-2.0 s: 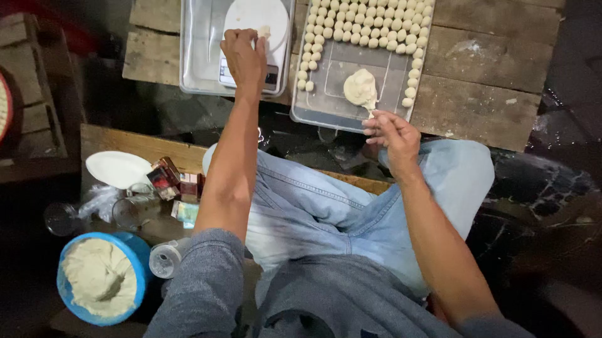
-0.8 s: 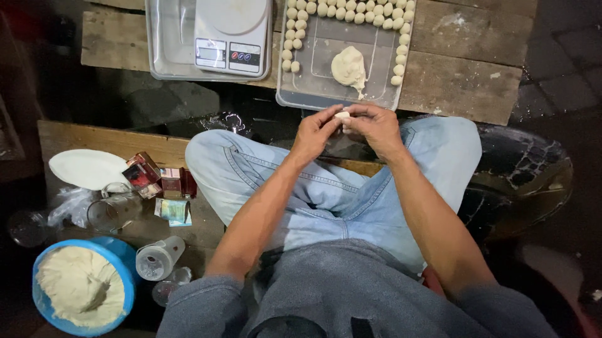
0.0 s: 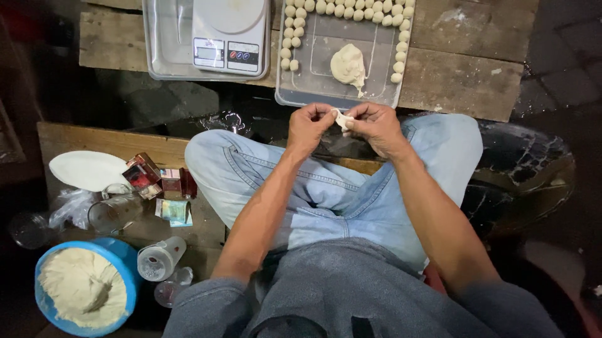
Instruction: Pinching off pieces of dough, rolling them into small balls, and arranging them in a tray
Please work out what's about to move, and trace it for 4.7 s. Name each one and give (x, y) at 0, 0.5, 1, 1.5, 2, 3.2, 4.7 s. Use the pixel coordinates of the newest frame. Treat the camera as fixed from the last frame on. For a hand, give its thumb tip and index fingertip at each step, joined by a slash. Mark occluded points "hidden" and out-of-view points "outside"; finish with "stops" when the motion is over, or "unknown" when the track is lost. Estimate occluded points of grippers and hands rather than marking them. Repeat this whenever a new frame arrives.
small dough ball: (343, 120) (354, 104) (329, 131) hidden hidden (352, 203) (334, 193)
left hand: (336, 116)/(333, 113) (346, 64)/(347, 64) (327, 122)/(333, 112) (329, 217)/(327, 169) (370, 221)/(370, 192) (352, 203)/(355, 194) (344, 196)/(343, 186)
right hand: (344, 123)/(349, 115) (364, 108)/(361, 99) (329, 136)/(331, 119) (333, 202)/(328, 142) (343, 236)/(355, 169) (438, 232)/(448, 198) (438, 199)/(431, 175)

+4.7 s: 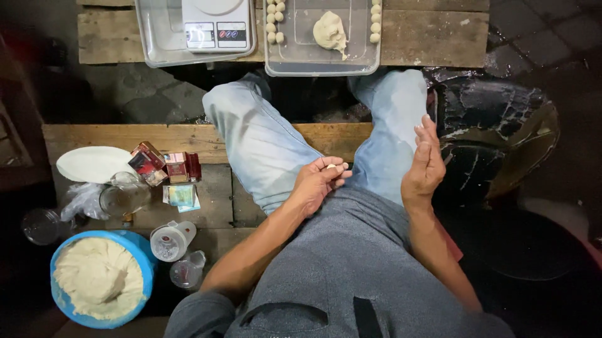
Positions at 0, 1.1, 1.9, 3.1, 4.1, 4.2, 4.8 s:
small dough ball: (332, 167) hidden hidden hidden (274, 108) (274, 107) (287, 86)
left hand: (341, 168)/(340, 160) (326, 148)/(331, 154) (359, 145)/(364, 157) (266, 103)/(271, 99) (278, 104)/(283, 104) (278, 104)/(283, 104) (289, 86)/(287, 81)
right hand: (425, 143)/(415, 125) (422, 133)/(409, 121) (434, 131)/(420, 122) (427, 138)/(418, 126) outside outside (362, 8)/outside

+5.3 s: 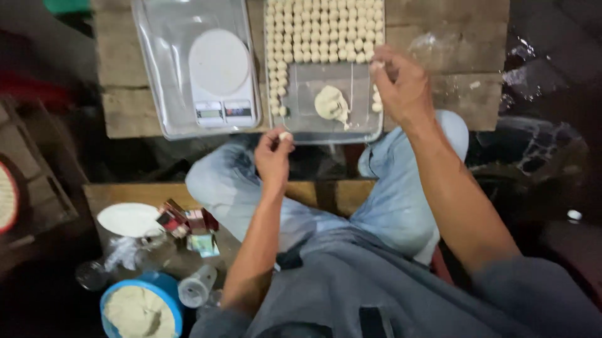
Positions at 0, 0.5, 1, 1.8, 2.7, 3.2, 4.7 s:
small dough ball: (284, 136) (251, 164) (263, 181) (267, 184) (283, 186) (280, 115) hidden
left hand: (287, 140)/(284, 132) (253, 159)/(250, 150) (267, 166)/(267, 155) (270, 173)/(264, 161) (283, 171)/(282, 159) (285, 104)/(276, 95) (281, 86)/(277, 82)
right hand: (377, 72)/(376, 62) (422, 94)/(420, 83) (503, 171)/(502, 153) (544, 200)/(551, 186) (512, 191)/(515, 176) (406, 179)/(403, 172) (389, 182)/(383, 176)

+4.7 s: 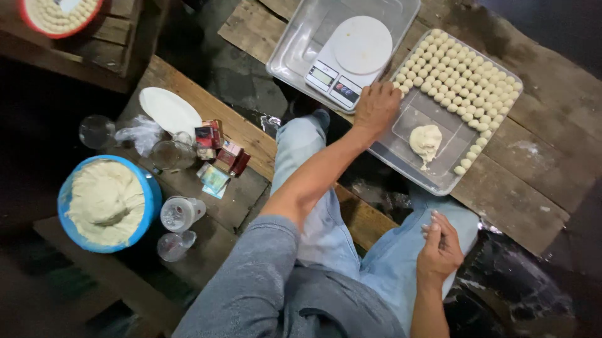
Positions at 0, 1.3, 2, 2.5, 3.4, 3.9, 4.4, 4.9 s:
small dough ball: hidden hidden hidden hidden hidden (427, 173) (425, 174) (366, 56)
left hand: (394, 100)/(393, 95) (387, 139)/(373, 125) (385, 142)/(374, 129) (388, 144)/(380, 134) (420, 184)/(425, 147) (421, 178)/(424, 144) (419, 181)/(425, 160) (368, 63)/(366, 59)
right hand: (435, 227)/(433, 219) (391, 120)/(396, 105) (393, 124)/(396, 117) (409, 120)/(414, 115) (428, 160)/(435, 153) (428, 173)/(437, 168) (437, 189)/(435, 177) (406, 203)/(408, 195)

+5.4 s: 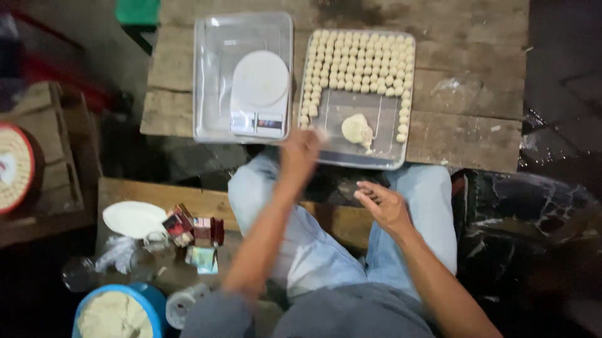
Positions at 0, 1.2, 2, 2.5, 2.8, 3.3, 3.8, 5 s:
small dough ball: (320, 136) (369, 179) hidden hidden hidden hidden (318, 148) (308, 115)
left hand: (318, 141)/(313, 137) (369, 181)/(368, 177) (348, 188)/(373, 190) (352, 210)/(359, 195) (341, 206)/(346, 200) (330, 210)/(330, 188) (322, 150)/(323, 146) (314, 121)/(307, 109)
right hand: (359, 197)/(360, 184) (367, 186)/(373, 176) (360, 209)/(358, 170) (336, 201)/(359, 179) (319, 238)/(313, 186) (321, 217)/(319, 176) (363, 198)/(362, 170) (351, 188)/(349, 176)

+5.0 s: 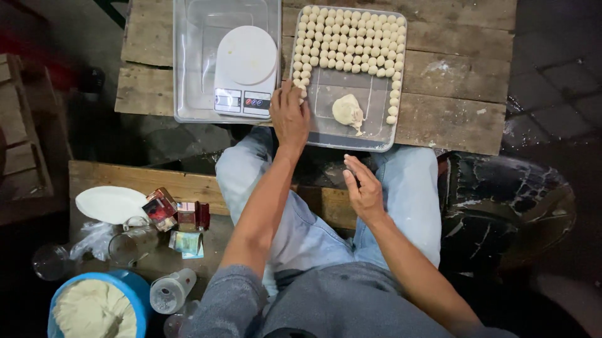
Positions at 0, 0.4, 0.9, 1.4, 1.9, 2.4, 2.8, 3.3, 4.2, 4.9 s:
small dough ball: (302, 94) (291, 101) stops
large lump of dough: (347, 111) (347, 111) (343, 96) (344, 112) (334, 91) (332, 109) (325, 105) (339, 109) (340, 102) (344, 108)
left hand: (308, 101)/(301, 88) (327, 119)/(318, 103) (346, 150)/(335, 142) (347, 146)/(333, 142) (346, 146)/(332, 142) (344, 145)/(335, 148) (339, 153)/(325, 147) (341, 147)/(326, 145) (342, 145)/(328, 141) (355, 150)/(355, 113)
right hand: (347, 171)/(344, 159) (345, 150)/(347, 135) (329, 92)/(334, 91) (329, 121)/(341, 105) (318, 81)/(330, 80) (327, 116)/(331, 103) (313, 106)/(313, 99) (338, 99)/(338, 90) (340, 116)/(354, 97) (355, 136)/(360, 126)

